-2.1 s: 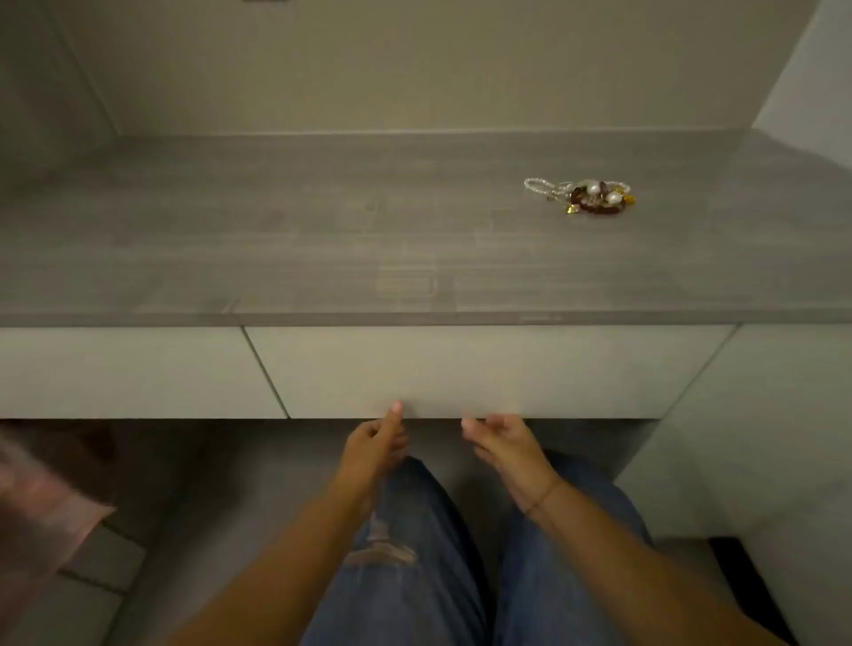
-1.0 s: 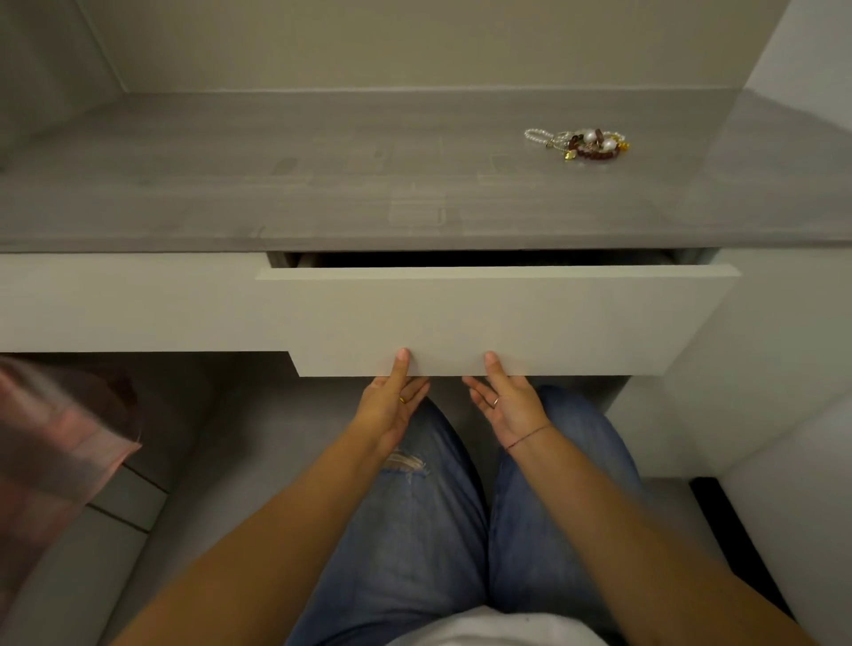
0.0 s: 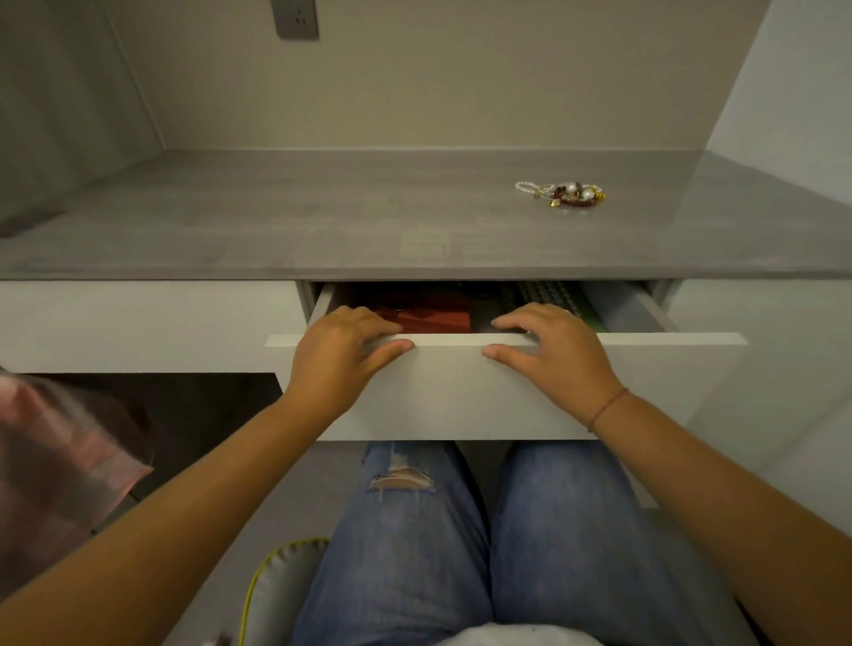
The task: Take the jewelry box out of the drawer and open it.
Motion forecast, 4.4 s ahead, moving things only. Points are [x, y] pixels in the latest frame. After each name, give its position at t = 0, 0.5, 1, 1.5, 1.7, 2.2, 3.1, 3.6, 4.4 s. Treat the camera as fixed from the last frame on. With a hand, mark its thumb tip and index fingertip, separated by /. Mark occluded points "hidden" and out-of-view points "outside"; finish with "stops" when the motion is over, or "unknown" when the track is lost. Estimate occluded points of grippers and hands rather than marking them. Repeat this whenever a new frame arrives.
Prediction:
white drawer: [498, 388] [510, 442] [499, 455] stops
red jewelry box: [426, 320] [426, 320] [426, 320] [424, 370] [433, 345] [436, 248] [447, 197] stops
left hand: [409, 340]/[396, 323] [409, 398]/[402, 383] [412, 330]/[389, 346] [408, 366]/[411, 367] [409, 345]/[420, 338] [395, 232]/[399, 227] [427, 177]/[424, 181] [424, 182]/[419, 190] [430, 458]/[445, 331]
right hand: [481, 344]/[493, 324] [499, 404]/[505, 389] [464, 356]/[474, 362] [436, 360]/[434, 370] [460, 342]/[444, 332] [479, 211]/[461, 236] [470, 167]/[467, 193] [472, 178]/[469, 195] [489, 453]/[474, 311]

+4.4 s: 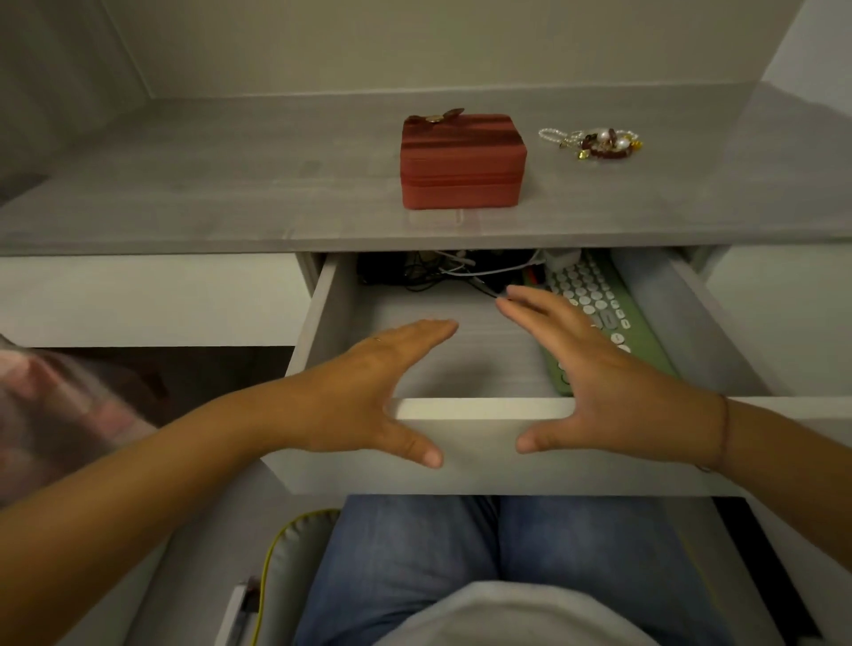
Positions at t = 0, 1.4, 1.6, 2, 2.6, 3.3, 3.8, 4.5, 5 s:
white drawer: [532, 449] [497, 310] [498, 307] [498, 314] stops
red jewelry box: [462, 161] [462, 161] [462, 161] [462, 161] [457, 159] [452, 159] [447, 149] [457, 145] [464, 148]
left hand: [443, 460]/[460, 316] [429, 258]/[414, 222] [428, 255]/[414, 225] [420, 110]/[406, 90] [403, 148]/[422, 132] [390, 148]/[392, 150] [382, 186]/[390, 181] [452, 182]/[445, 188] [425, 151]/[426, 130]
right hand: [508, 455]/[493, 294] [500, 271]/[530, 230] [501, 267]/[533, 231] [535, 130]/[527, 114] [460, 162]/[458, 104] [444, 156]/[446, 116] [451, 167]/[469, 127] [471, 171]/[506, 132] [429, 188]/[448, 199]

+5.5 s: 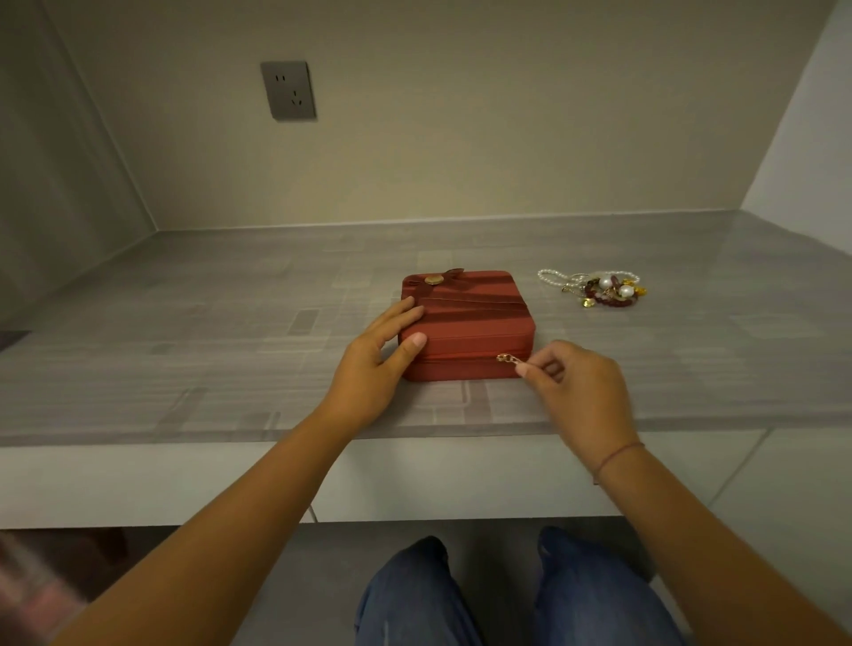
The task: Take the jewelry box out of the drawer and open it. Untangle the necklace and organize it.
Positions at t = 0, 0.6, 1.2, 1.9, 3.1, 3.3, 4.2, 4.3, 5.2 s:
left hand: [421, 333]/[422, 301] [511, 345]/[494, 290] [516, 350]/[500, 299] [509, 354]/[493, 305] [439, 317]/[427, 262] [433, 240]/[431, 239] [396, 259]/[417, 280] stops
right hand: [514, 362]/[522, 371] [543, 358]/[552, 363] [533, 310]/[543, 316] [520, 290]/[525, 297] [520, 330]/[498, 266] [519, 270]/[505, 243] [503, 271]/[491, 268] [503, 271]/[491, 269] [514, 278]/[510, 267]

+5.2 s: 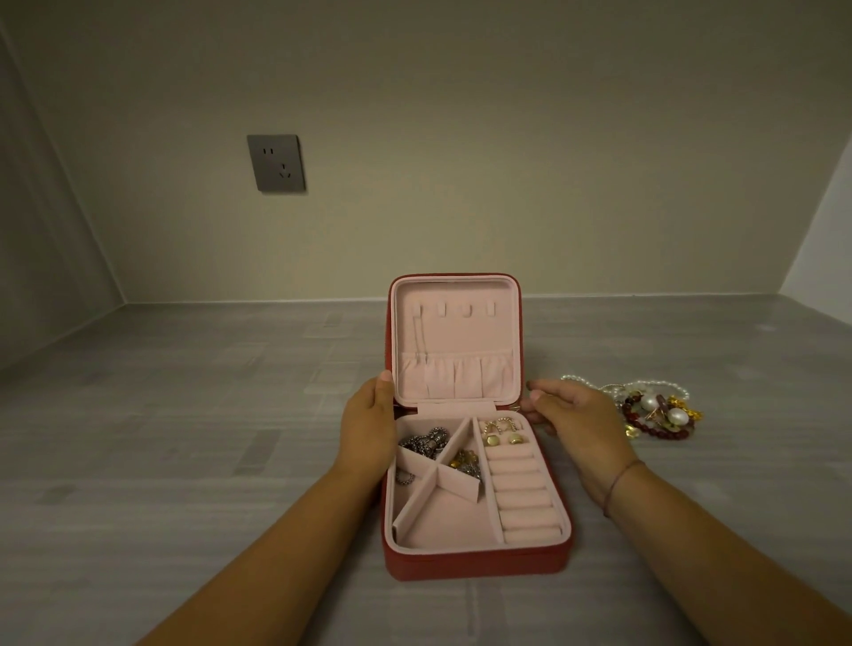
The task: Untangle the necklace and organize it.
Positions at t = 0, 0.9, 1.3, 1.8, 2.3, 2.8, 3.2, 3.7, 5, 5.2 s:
tangled gold and silver necklace: [465, 462] [465, 462] [460, 463] [463, 465] [466, 442] [502, 376] [615, 365] [645, 493] [707, 466] [680, 466]
left hand: [380, 372]/[406, 389] [384, 370]/[412, 384] [385, 367]/[412, 383] [386, 367]/[411, 386] [386, 367]/[412, 381] [385, 368]/[411, 387] [383, 366]/[386, 370] [519, 384]/[538, 379] [701, 406]/[733, 427] [707, 380]/[731, 400]
right hand: [533, 398]/[527, 381] [483, 417]/[484, 403] [443, 470]/[460, 443] [446, 466]/[456, 456] [465, 415]/[465, 417] [518, 293]/[511, 304] [643, 281]/[633, 295] [655, 457]/[656, 459] outside [807, 408]/[789, 415]

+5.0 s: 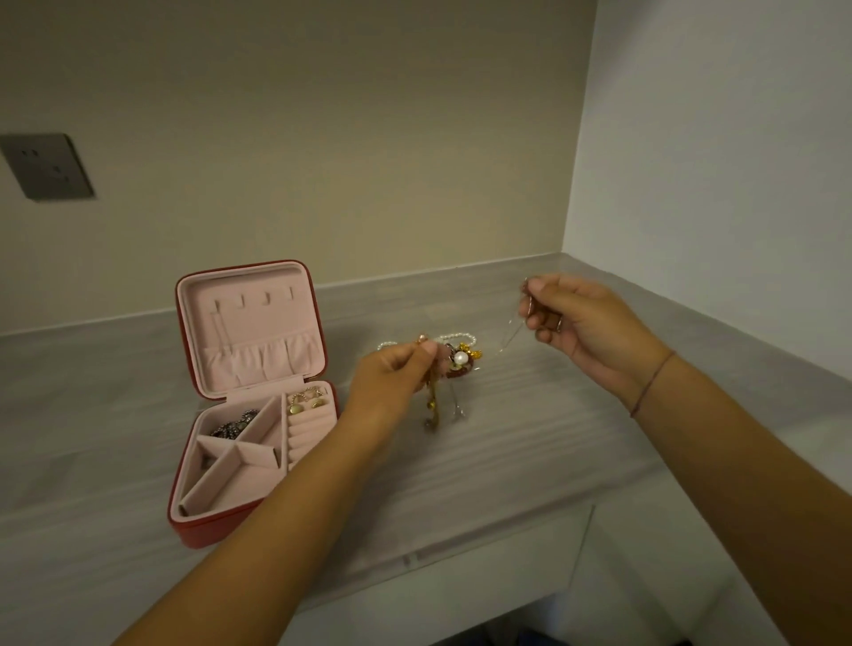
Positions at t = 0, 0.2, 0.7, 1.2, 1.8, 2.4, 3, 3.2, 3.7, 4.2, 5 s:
tangled gold and silver necklace: [442, 386] [431, 391] [425, 420] [425, 405] [424, 405] [431, 405] [438, 404] [434, 405] [435, 397] stops
left hand: [434, 343]/[452, 353] [434, 322]/[452, 334] [424, 340]/[435, 358] [420, 339]/[426, 349] [429, 349]/[438, 351] [426, 354]/[437, 367] [425, 361]/[437, 377] [426, 360]/[437, 367] [429, 360]/[440, 370] [429, 357]/[438, 366] [442, 361]/[452, 367]
right hand: [526, 282]/[520, 289] [504, 331]/[494, 338] [472, 342]/[471, 345] [454, 359]/[451, 360] [441, 371]/[435, 358] [451, 365]/[445, 358] [455, 370]/[455, 359] [451, 374]/[451, 362] [467, 358]/[459, 350] [453, 368]/[447, 361] [461, 366]/[458, 345]

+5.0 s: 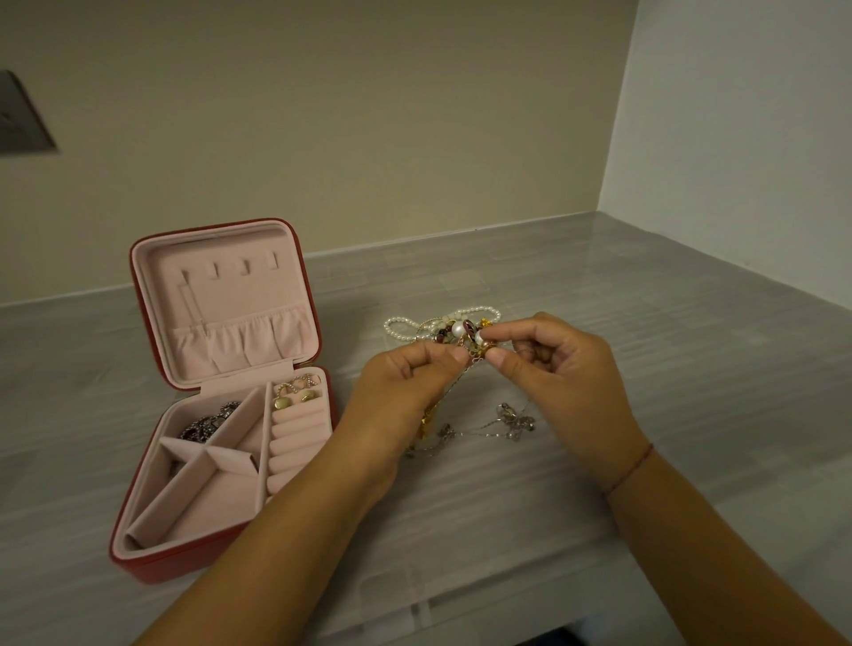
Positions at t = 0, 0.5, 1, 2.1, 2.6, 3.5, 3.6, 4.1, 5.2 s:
tangled gold and silver necklace: [450, 393] [450, 391] [456, 392] [523, 286] [534, 317] [519, 356] [520, 358] [514, 372] [541, 352]
left hand: [460, 348]/[473, 355] [458, 344]/[465, 352] [476, 355]/[478, 351] [532, 377]/[542, 343] [505, 325]/[529, 331] [492, 330]/[520, 315] [491, 330]/[520, 315] [498, 324]/[523, 308] [521, 333]/[532, 348]
right hand: [484, 353]/[481, 327] [490, 346]/[484, 336] [494, 344]/[487, 349] [564, 82]/[555, 96] [697, 145]/[698, 152] [543, 332]/[529, 336] [530, 331]/[503, 345] [516, 381]/[508, 361] [613, 308]/[609, 316]

